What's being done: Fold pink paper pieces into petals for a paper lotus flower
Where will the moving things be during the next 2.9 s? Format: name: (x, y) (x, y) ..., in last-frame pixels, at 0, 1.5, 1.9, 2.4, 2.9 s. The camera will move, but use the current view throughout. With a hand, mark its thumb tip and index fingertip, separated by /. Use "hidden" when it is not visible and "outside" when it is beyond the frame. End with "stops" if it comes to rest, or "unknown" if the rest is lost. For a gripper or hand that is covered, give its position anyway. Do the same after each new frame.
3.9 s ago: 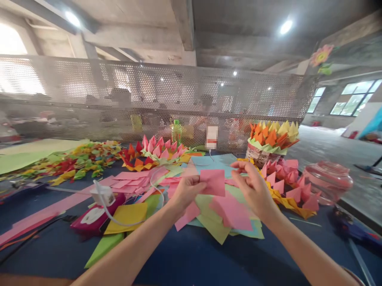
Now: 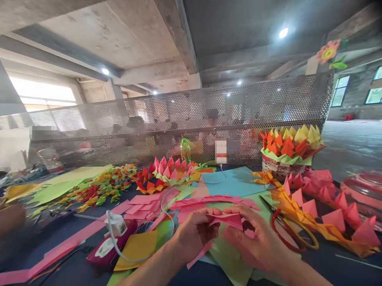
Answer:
left hand: (213, 219)/(219, 215) (225, 220)/(226, 233) (230, 227)/(228, 235) (229, 229)/(229, 238) (229, 228)/(225, 237)
right hand: (235, 227)/(227, 213) (232, 220)/(232, 232) (231, 222)/(232, 233) (231, 225)/(231, 233) (229, 228)/(227, 232)

